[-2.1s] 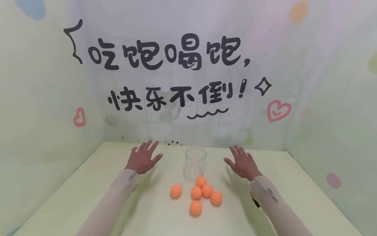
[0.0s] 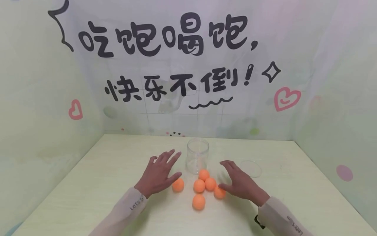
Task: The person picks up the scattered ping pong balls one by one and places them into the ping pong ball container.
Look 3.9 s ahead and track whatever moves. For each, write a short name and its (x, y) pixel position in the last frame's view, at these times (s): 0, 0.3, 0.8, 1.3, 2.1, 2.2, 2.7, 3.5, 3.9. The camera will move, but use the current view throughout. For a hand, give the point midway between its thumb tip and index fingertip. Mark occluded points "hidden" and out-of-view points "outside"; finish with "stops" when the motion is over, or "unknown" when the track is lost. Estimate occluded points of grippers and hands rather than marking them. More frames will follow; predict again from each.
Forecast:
orange ping pong ball: (220, 192) (220, 192) (219, 193) (219, 194) (216, 192) (216, 189) (209, 154) (201, 139) (194, 159)
left hand: (175, 163) (176, 167) (175, 170) (174, 162) (167, 150) (167, 150) (165, 153) stops
right hand: (214, 173) (213, 182) (213, 191) (212, 194) (208, 193) (207, 190) (201, 156) (194, 139) (192, 140)

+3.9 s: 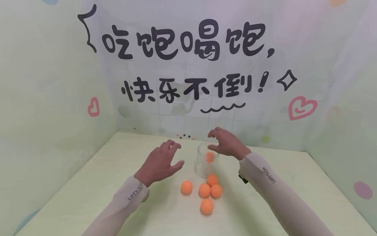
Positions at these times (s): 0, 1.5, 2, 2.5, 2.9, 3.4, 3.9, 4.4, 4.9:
orange ping pong ball: (187, 187) (187, 187) (187, 187) (187, 187) (187, 187) (187, 187) (188, 187) (185, 181) (190, 167)
left hand: (176, 154) (176, 156) (176, 157) (176, 161) (182, 169) (185, 183) (185, 188) (183, 181) (189, 168)
right hand: (203, 143) (210, 146) (217, 151) (228, 163) (229, 164) (231, 168) (235, 168) (236, 168) (239, 169)

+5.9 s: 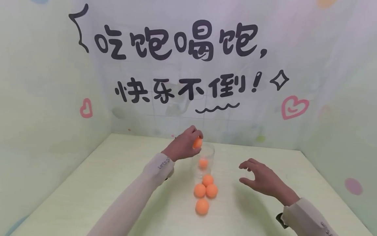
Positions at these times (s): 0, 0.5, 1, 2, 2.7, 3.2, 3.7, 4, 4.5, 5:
orange ping pong ball: (197, 143) (204, 141) (203, 144) (201, 171) stops
left hand: (195, 144) (202, 142) (202, 146) (200, 146) (200, 145) (194, 145) (186, 147) (183, 149) (184, 151) (183, 153)
right hand: (234, 174) (235, 175) (234, 177) (233, 178) (234, 180) (230, 180) (229, 180) (226, 179) (222, 181) (210, 188)

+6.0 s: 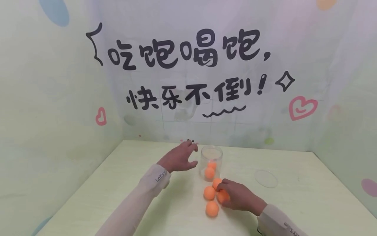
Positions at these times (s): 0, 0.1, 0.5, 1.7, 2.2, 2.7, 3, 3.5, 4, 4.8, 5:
orange ping pong ball: (223, 196) (223, 196) (224, 196) (227, 164) (217, 148) (211, 144) (214, 165) stops
right hand: (215, 198) (215, 198) (216, 197) (217, 166) (209, 149) (203, 146) (203, 145) (205, 146) (206, 147) (214, 151) (220, 153)

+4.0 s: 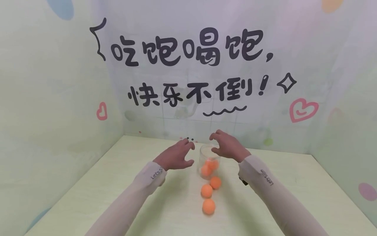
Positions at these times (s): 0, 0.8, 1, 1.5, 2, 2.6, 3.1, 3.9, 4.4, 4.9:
orange ping pong ball: (209, 206) (209, 206) (209, 206) (209, 206) (209, 206) (209, 206) (209, 206) (211, 209) (211, 207) (211, 198)
left hand: (187, 156) (186, 157) (185, 157) (184, 158) (184, 160) (198, 178) (207, 199) (206, 211) (206, 208) (207, 200)
right hand: (206, 146) (214, 150) (219, 152) (230, 157) (231, 161) (234, 162) (233, 163) (232, 165) stops

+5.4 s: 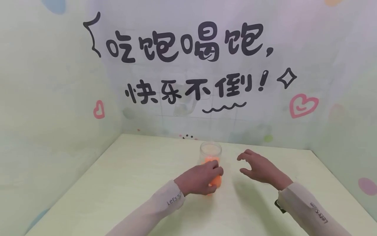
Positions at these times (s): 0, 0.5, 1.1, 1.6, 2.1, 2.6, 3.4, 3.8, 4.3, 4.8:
orange ping pong ball: (215, 182) (211, 159) (209, 146) (208, 139) (209, 139) (204, 158) stops
left hand: (212, 181) (210, 159) (206, 147) (205, 140) (206, 140) (206, 141) (205, 141) (204, 142) (199, 145) (190, 148)
right hand: (235, 166) (236, 168) (241, 168) (240, 168) (239, 168) (238, 169) (238, 171) (237, 170) (233, 171) (223, 172)

